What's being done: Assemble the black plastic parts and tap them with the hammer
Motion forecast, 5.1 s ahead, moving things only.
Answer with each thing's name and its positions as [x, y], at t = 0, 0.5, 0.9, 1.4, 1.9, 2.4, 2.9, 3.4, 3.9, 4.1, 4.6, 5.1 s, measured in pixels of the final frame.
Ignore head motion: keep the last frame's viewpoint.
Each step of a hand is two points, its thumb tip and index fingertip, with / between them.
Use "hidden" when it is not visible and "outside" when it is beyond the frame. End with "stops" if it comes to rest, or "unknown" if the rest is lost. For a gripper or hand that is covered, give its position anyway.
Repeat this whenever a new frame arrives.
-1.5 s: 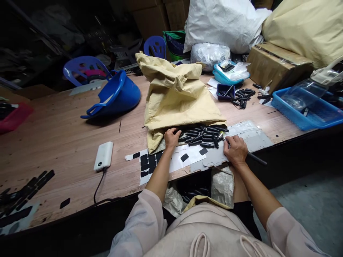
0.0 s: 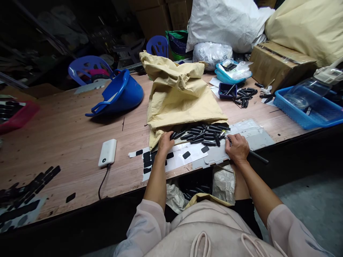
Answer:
small hammer with black handle: [243, 148] [243, 148] [244, 148] [232, 156] [218, 163] [227, 159] [254, 147] [254, 147] [254, 147] [254, 147] [253, 150] [220, 162]
black plastic part: [173, 136] [184, 145] [194, 152] [195, 152] [192, 152] [195, 152] [196, 153] hidden hidden hidden hidden hidden
black plastic part: hidden hidden hidden hidden hidden hidden [180, 134] [180, 134] [176, 134] [189, 147] [194, 152] [194, 152]
left hand: [171, 140]/[174, 132] [183, 148]/[184, 138] [196, 156]/[196, 149] [196, 154]/[196, 151] [196, 153]/[196, 151] [196, 154]/[197, 152] [197, 155]/[197, 153] [198, 164]/[198, 157] [175, 138]/[176, 136] [187, 149]/[189, 145] [196, 154]/[197, 151] [196, 154]/[196, 151]
right hand: [227, 139]/[227, 137] [227, 140]/[227, 138] [228, 139]/[227, 136] [221, 143]/[218, 139] [202, 155]/[197, 150] [214, 147]/[210, 142] [241, 136]/[241, 133] [241, 137]/[241, 133] [240, 137]/[241, 133] [241, 137]/[241, 132] [241, 137]/[240, 132] [205, 153]/[200, 149]

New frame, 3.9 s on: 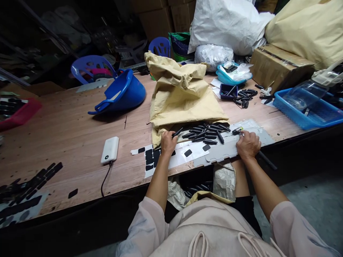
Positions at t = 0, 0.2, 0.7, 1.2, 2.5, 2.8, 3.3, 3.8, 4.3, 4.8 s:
small hammer with black handle: [254, 146] [254, 146] [253, 148] [221, 159] [253, 145] [253, 145] [252, 145] [252, 146] [243, 148] [217, 160]
black plastic part: [177, 133] [191, 145] [196, 151] [195, 151] [197, 151] [207, 173] hidden hidden hidden hidden
black plastic part: hidden hidden hidden hidden hidden hidden [200, 134] [196, 150] [195, 149] [193, 150]
left hand: [176, 137]/[178, 135] [189, 147]/[190, 144] [197, 152]/[198, 150] [197, 152]/[198, 150] [198, 153]/[198, 150] [205, 175]/[205, 171] [201, 136]/[200, 132] [197, 151]/[197, 147] stops
right hand: [241, 136]/[241, 132] [241, 136]/[241, 132] [242, 136]/[241, 131] [207, 151]/[202, 147] [241, 135]/[241, 130] [241, 135]/[241, 131] [241, 135]/[240, 131] [241, 135]/[241, 131] [232, 137]/[230, 132] [202, 149]/[197, 147]

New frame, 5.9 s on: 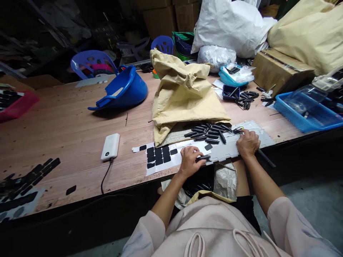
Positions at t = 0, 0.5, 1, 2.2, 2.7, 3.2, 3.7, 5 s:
small hammer with black handle: [253, 146] [252, 146] [253, 146] [221, 159] [255, 147] [253, 147] [252, 147] [237, 153]
black plastic part: hidden [201, 138] [196, 147] [196, 148] [197, 147] [208, 172] hidden hidden
black plastic part: hidden hidden hidden hidden hidden hidden [216, 140] [197, 147]
left hand: [205, 161]/[204, 157] [201, 140]/[201, 136] [196, 148]/[196, 145] [198, 149]/[198, 146] [198, 149]/[198, 146] [208, 172]/[208, 168] [217, 145]/[217, 142] [199, 149]/[197, 147]
right hand: [241, 134]/[242, 131] [241, 134]/[242, 131] [241, 134]/[242, 131] [208, 147]/[203, 144] [243, 135]/[242, 131] [242, 135]/[242, 131] [241, 135]/[242, 132] [227, 139]/[224, 135]

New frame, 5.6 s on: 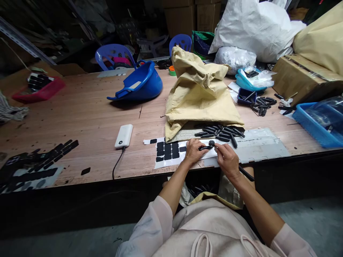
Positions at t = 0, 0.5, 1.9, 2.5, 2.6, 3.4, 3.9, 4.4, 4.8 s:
small hammer with black handle: [232, 161] [258, 154] [263, 155] [263, 155] [264, 156] [230, 162] [242, 160] [263, 155] [262, 156]
black plastic part: hidden hidden [236, 143] [205, 149] [205, 149] [203, 148] [206, 148] [207, 148] [213, 184]
left hand: [207, 149]/[206, 147] [206, 150]/[206, 147] [233, 144]/[237, 145] [207, 152]/[207, 147] [207, 152]/[207, 147] [207, 150]/[207, 148] [207, 150]/[207, 148] [208, 151]/[208, 149] [216, 183]/[216, 178]
right hand: [216, 148]/[212, 144] [247, 141]/[245, 136] [252, 142]/[253, 138] [253, 141]/[253, 138] [253, 141]/[253, 138] [215, 149]/[211, 147] [229, 144]/[226, 141] [252, 141]/[253, 138] [252, 141]/[253, 138]

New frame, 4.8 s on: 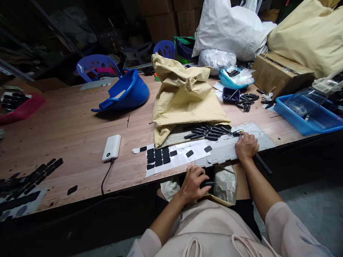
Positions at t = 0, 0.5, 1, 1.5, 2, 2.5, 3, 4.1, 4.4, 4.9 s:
small hammer with black handle: [251, 150] [251, 150] [251, 150] [251, 150] [221, 161] [224, 161] [256, 150] [254, 149] [254, 150] [234, 155]
black plastic part: hidden [191, 135] [196, 144] [197, 150] [196, 150] [197, 150] [198, 150] hidden hidden hidden
black plastic part: hidden hidden hidden hidden hidden hidden hidden [196, 136] [197, 149] [197, 149]
left hand: [210, 183]/[209, 177] [188, 138]/[191, 133] [194, 146]/[195, 143] [198, 152]/[198, 149] [198, 152]/[198, 149] [198, 152]/[198, 149] [198, 152]/[198, 149] [194, 138]/[195, 136] [196, 149]/[196, 147] [196, 152]/[196, 149]
right hand: [241, 137]/[241, 134] [240, 137]/[241, 134] [241, 137]/[241, 134] [240, 138]/[239, 134] [206, 150]/[202, 148] [209, 148]/[205, 146] [244, 137]/[244, 134] [243, 137]/[243, 134] [243, 138]/[243, 134] [225, 141]/[222, 137]

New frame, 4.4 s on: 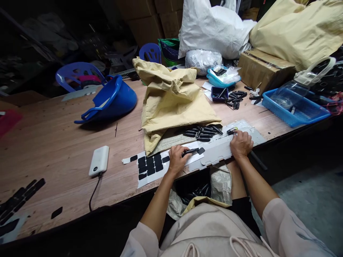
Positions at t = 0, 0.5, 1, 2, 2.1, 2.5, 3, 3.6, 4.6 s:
small hammer with black handle: [246, 146] [227, 155] [212, 163] [246, 144] [245, 144] [245, 144] [245, 145] [245, 145] [211, 163]
black plastic part: [190, 151] [191, 152] [188, 152] [191, 153] [191, 156] [202, 188] hidden hidden hidden
left hand: [189, 152]/[189, 150] [190, 155]/[190, 152] [190, 154]/[190, 152] [191, 155]/[191, 152] [193, 158]/[192, 155] [205, 187]/[206, 180] [178, 133]/[177, 133] [190, 155]/[191, 150] [191, 154]/[191, 152]
right hand: [235, 135]/[235, 131] [216, 141]/[213, 137] [196, 152]/[192, 150] [235, 133]/[235, 129] [234, 133]/[235, 129] [235, 133]/[235, 129] [234, 133]/[235, 129] [235, 133]/[235, 129] [195, 153]/[191, 151]

